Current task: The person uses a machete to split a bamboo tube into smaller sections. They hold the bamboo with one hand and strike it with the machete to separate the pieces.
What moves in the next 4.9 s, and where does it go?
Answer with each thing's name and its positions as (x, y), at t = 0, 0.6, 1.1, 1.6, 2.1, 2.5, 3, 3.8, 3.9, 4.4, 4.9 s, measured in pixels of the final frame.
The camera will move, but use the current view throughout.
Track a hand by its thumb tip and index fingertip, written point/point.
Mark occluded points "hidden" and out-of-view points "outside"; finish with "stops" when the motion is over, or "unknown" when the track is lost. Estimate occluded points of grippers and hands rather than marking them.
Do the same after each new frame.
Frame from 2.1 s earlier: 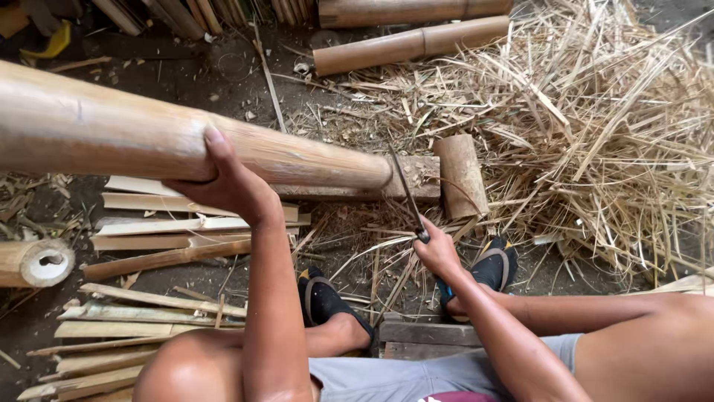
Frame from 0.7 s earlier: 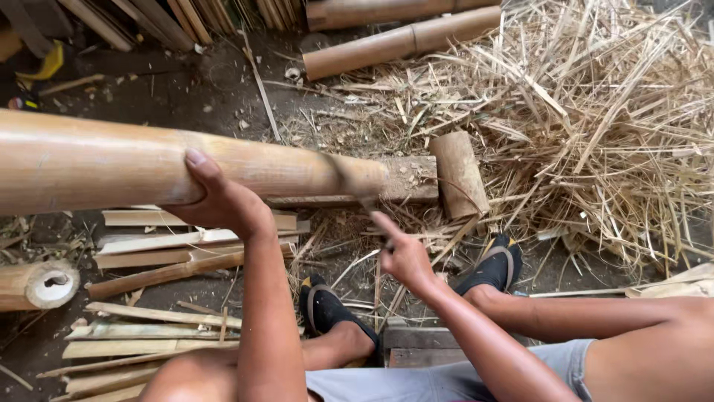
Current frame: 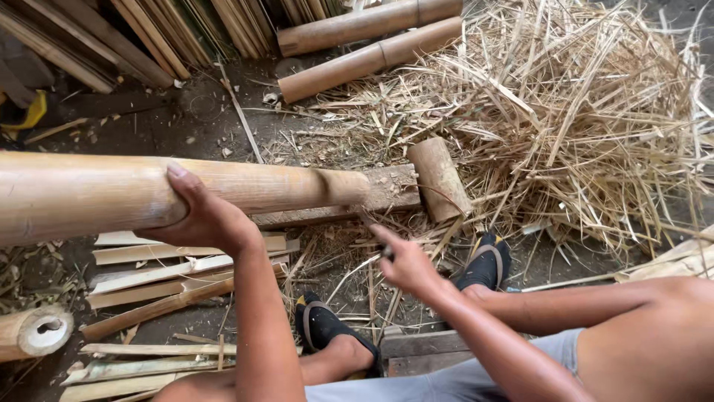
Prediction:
long bamboo tube: (184, 192) (191, 189) (196, 154) (193, 171) (184, 195) (186, 204) (191, 204) (178, 195) (167, 192) (223, 117) (296, 139)
machete: (355, 210) (371, 213) (368, 207) (356, 203) (368, 217) (387, 211) (391, 216) (390, 208) (383, 207) (383, 202) (354, 170)
left hand: (176, 172)/(136, 202) (194, 170)/(140, 200) (189, 183)/(169, 157) (198, 184)/(180, 180) (180, 205)/(156, 202) (174, 220)/(156, 204) (182, 214)/(172, 186) (179, 181)/(135, 210) (181, 183)/(126, 221) (282, 131)/(200, 125) (334, 161)/(292, 136)
right hand: (394, 266)/(381, 230) (391, 261)/(391, 230) (392, 260)/(387, 222) (383, 254)/(378, 217) (393, 259)/(387, 225) (399, 242)/(392, 214) (405, 248)/(399, 219) (394, 246)/(397, 222) (399, 243)/(397, 223) (389, 246)/(393, 231) (388, 267)/(391, 249)

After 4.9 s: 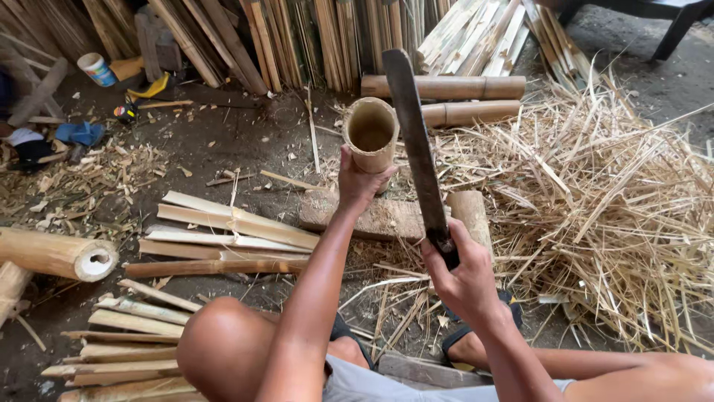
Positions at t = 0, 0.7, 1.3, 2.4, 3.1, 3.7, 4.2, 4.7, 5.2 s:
long bamboo tube: (370, 140) (404, 176) (368, 183) (363, 195) (383, 178) (380, 152) (379, 158) (374, 155) (383, 133)
machete: (419, 162) (457, 143) (413, 165) (381, 190) (395, 173) (387, 148) (383, 146) (375, 146) (389, 115)
left hand: (396, 163)/(367, 138) (399, 201)/(373, 163) (373, 180)/(347, 171) (388, 196)/(340, 184) (394, 185)/(365, 155) (390, 164)/(360, 142) (393, 169)/(358, 143) (390, 168)/(358, 145) (383, 161)/(352, 128)
right hand: (425, 245)/(431, 232) (447, 220)/(456, 209) (413, 253)/(421, 245) (395, 269)/(403, 254) (409, 251)/(420, 246) (403, 230)/(415, 223) (403, 230)/(417, 220) (402, 229)/(416, 218) (420, 212)/(435, 202)

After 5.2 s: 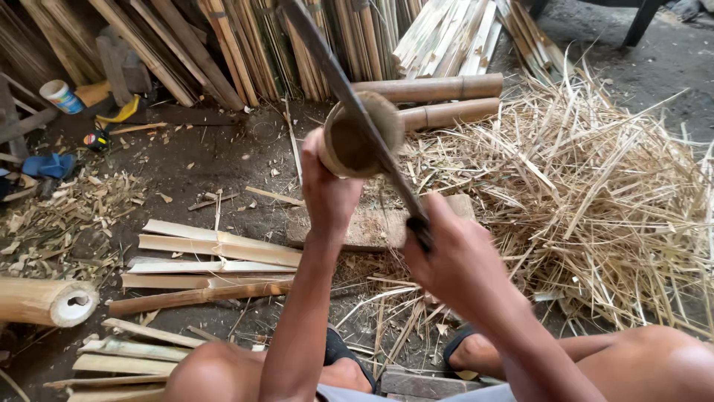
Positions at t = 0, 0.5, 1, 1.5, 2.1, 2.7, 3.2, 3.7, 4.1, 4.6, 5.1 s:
long bamboo tube: (359, 136) (347, 95) (359, 85) (352, 93) (336, 83) (346, 102) (333, 121) (340, 108) (338, 113) (330, 119) (326, 105)
machete: (363, 123) (358, 101) (361, 98) (343, 100) (317, 81) (345, 33) (302, 101) (329, 43) (325, 69) (301, 97) (299, 97)
short wooden log mallet: (460, 208) (460, 208) (449, 205) (447, 214) (454, 170) (423, 169) outside outside outside outside outside
left hand: (362, 165)/(326, 134) (393, 163)/(396, 171) (407, 169)/(392, 157) (386, 174)/(376, 166) (345, 156)/(325, 141) (323, 133)/(310, 123) (297, 134)/(290, 131) (304, 136)/(292, 134) (300, 140)/(296, 140) (293, 145)/(289, 148) (287, 140)/(271, 137)
right hand: (403, 227)/(419, 215) (406, 115)/(409, 110) (437, 234)/(474, 215) (442, 230)/(469, 237) (449, 189)/(455, 191) (427, 190)/(423, 183) (356, 71)/outside outside (366, 28)/outside (348, 92)/outside (371, 71)/outside

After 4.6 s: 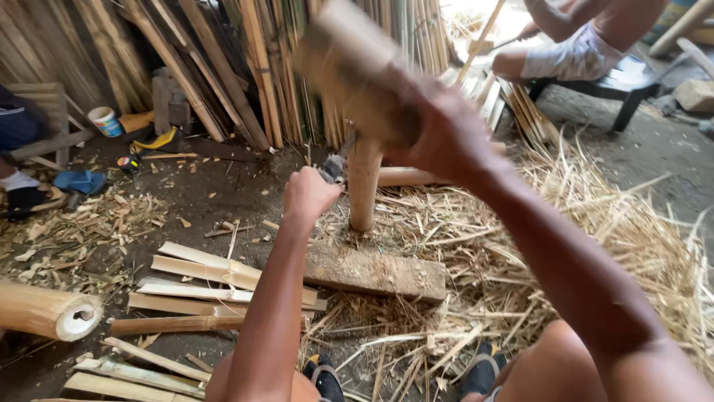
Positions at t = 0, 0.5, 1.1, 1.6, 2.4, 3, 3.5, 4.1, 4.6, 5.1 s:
long bamboo tube: (364, 173) (361, 162) (373, 160) (364, 177) (352, 167) (368, 142) (363, 144) (381, 166) (396, 144) (437, 149)
machete: (341, 154) (340, 154) (351, 152) (346, 148) (330, 149) (346, 150) (342, 175) (376, 196) (391, 192) (418, 222)
short wooden log mallet: (355, 73) (397, 66) (410, 79) (340, 90) (354, 96) (407, 65) (398, 134) (450, 142) (477, 253) (475, 257)
left hand: (329, 192)/(325, 195) (326, 188)/(311, 184) (321, 186)/(314, 186) (343, 171)/(332, 160) (329, 184)/(318, 183) (331, 186)/(323, 187) (330, 203)/(321, 206) (352, 231)/(346, 233) (401, 212)/(398, 225) (465, 144)/(438, 119)
right hand: (390, 152)/(383, 84) (404, 138)/(400, 78) (407, 143)/(408, 73) (389, 154)/(385, 78) (391, 154)/(417, 69) (420, 119)/(444, 41) (396, 177)/(394, 121) (455, 187)/(486, 138) (443, 238)/(457, 231) (423, 250)/(426, 251)

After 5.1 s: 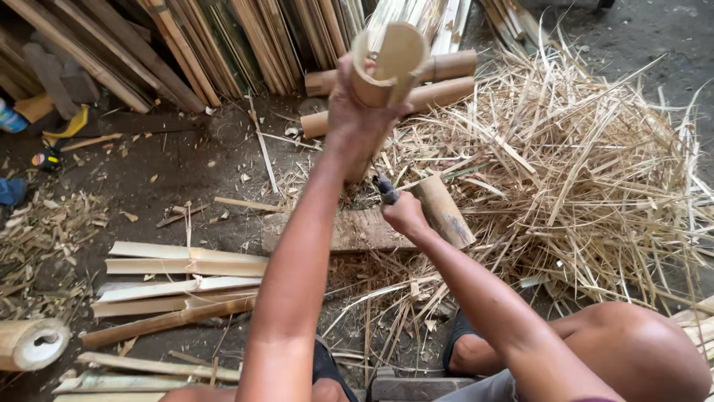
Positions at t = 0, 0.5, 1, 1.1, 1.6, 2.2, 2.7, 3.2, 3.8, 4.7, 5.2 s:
long bamboo tube: (374, 95) (458, 122) (361, 107) (350, 90) (278, 135) (268, 140) (267, 155) (314, 208) (322, 210) (320, 185) (317, 153)
machete: (377, 176) (412, 154) (438, 148) (410, 144) (357, 211) (358, 193) (360, 180) (333, 163) (290, 188) (321, 158) (294, 100)
left hand: (405, 84)/(369, 52) (484, 142)/(467, 89) (380, 95)/(360, 39) (361, 93)/(347, 44) (266, 85)/(242, 53) (248, 79)/(235, 62) (278, 130)/(210, 112) (344, 211)/(305, 192) (342, 208)/(305, 202) (346, 193)/(305, 180) (335, 179)/(293, 163)
right hand: (387, 208)/(391, 208) (429, 210)/(444, 201) (434, 204)/(442, 213) (417, 212)/(424, 202) (374, 250)/(378, 240) (379, 253)/(384, 247) (367, 246)/(375, 241) (363, 263)/(368, 229) (344, 274)/(342, 240) (353, 252)/(364, 229) (354, 191)/(366, 170)

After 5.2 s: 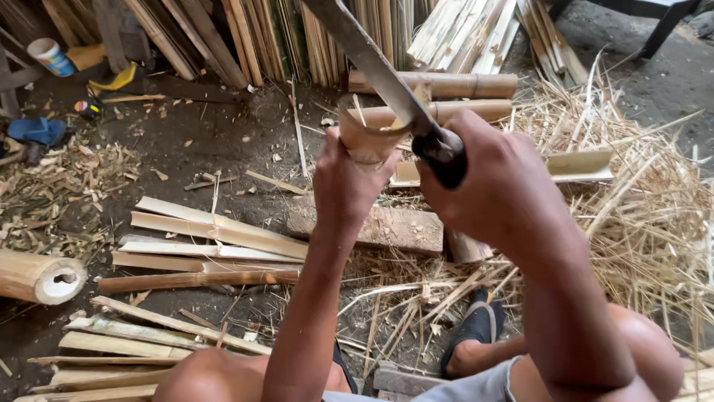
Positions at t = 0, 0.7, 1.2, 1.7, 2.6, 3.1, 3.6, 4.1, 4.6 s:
long bamboo tube: (370, 140) (360, 151) (378, 94) (430, 97) (430, 113) (352, 120) (308, 115) (348, 173) (357, 176)
machete: (379, 78) (374, 140) (414, 141) (425, 149) (421, 234) (417, 168) (405, 228) (382, 131) (347, 128)
narrow bamboo strip: hidden (382, 111) (434, 91) (485, 72) (531, 139) (508, 160) stops
left hand: (382, 167)/(346, 144) (341, 57)/(323, 86) (405, 115)/(317, 43) (488, 105)/(424, 55) (459, 78)/(443, 42) (362, 117)/(364, 79) (335, 107)/(299, 78) (369, 173)/(358, 153) (368, 177)/(368, 161)
right hand: (416, 171)/(429, 155) (392, 163)/(398, 162) (413, 172)/(419, 169) (434, 188)/(434, 180) (424, 258)/(428, 262) (411, 238)/(417, 237) (403, 264)/(411, 260) (389, 215)/(399, 197) (374, 212)/(377, 183)

